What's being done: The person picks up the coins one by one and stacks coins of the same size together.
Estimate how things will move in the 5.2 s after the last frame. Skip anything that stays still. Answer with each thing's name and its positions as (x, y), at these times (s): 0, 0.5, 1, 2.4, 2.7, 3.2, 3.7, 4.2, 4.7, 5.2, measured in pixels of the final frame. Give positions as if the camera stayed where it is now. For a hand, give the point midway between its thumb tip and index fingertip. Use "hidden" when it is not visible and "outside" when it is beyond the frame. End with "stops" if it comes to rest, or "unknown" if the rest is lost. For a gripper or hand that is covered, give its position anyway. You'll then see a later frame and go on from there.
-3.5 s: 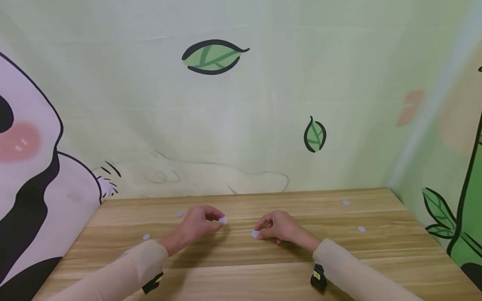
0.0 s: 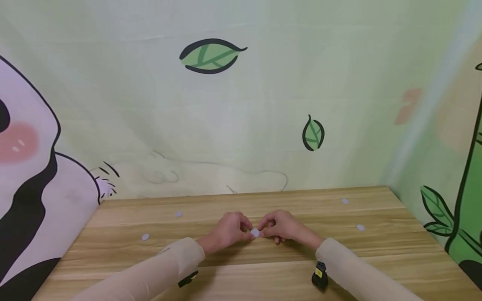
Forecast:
right hand: (255, 226) (255, 226) (267, 216) (325, 186) (334, 191) (334, 196) (331, 198) stops

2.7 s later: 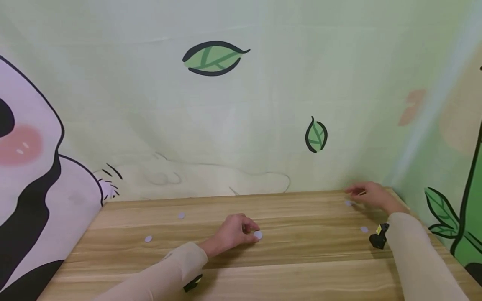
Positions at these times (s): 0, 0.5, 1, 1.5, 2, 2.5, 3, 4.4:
right hand: (337, 192) (337, 197) (335, 199) stops

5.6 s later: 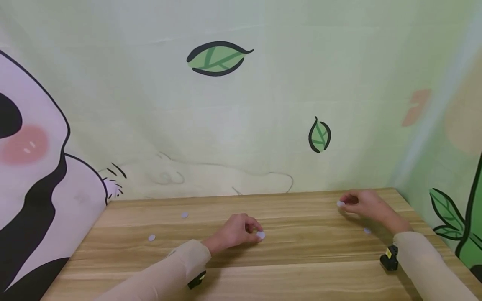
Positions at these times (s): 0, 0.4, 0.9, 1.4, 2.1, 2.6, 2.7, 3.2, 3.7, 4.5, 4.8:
small silver coin: (340, 204) (333, 204) (325, 205) (316, 210) (305, 217) (296, 222) (294, 224) (288, 232) (281, 233) stops
right hand: (329, 200) (323, 200) (315, 201) (308, 206) (298, 212) (290, 217) (287, 219) (281, 225) (274, 227) stops

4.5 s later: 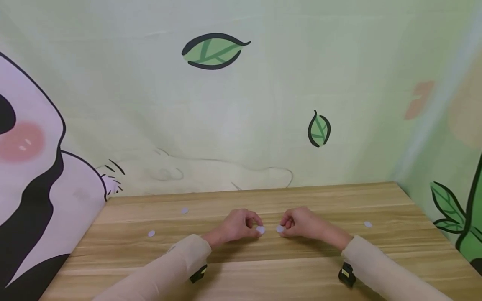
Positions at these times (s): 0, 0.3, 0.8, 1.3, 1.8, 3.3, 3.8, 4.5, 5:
left hand: (257, 224) (257, 224) (257, 224) (257, 224) (257, 224) (188, 203) stops

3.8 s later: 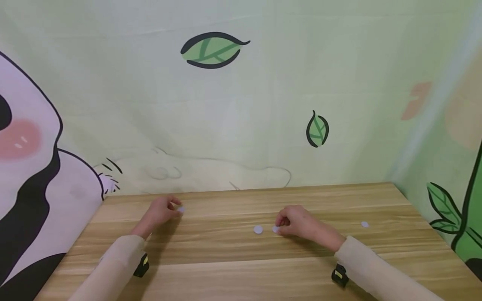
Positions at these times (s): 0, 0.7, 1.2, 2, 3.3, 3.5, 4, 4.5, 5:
small silver coin: (181, 209) (181, 211) (181, 211) (181, 212) (194, 209) (197, 208) (209, 211) (210, 210) (218, 209)
left hand: (184, 204) (185, 205) (185, 206) (185, 206) (196, 203) (199, 204) (210, 206) (212, 205) (219, 204)

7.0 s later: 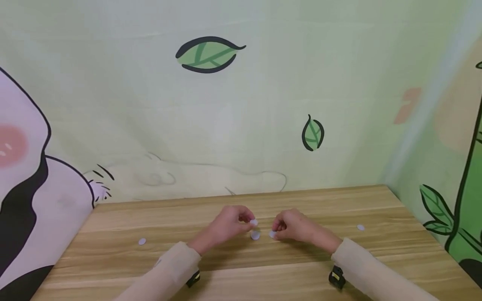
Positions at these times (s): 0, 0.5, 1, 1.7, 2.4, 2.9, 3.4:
small silver coin: (254, 222) (259, 224) (269, 229) (270, 231) stops
left hand: (252, 218) (257, 219) (265, 224) (266, 226) stops

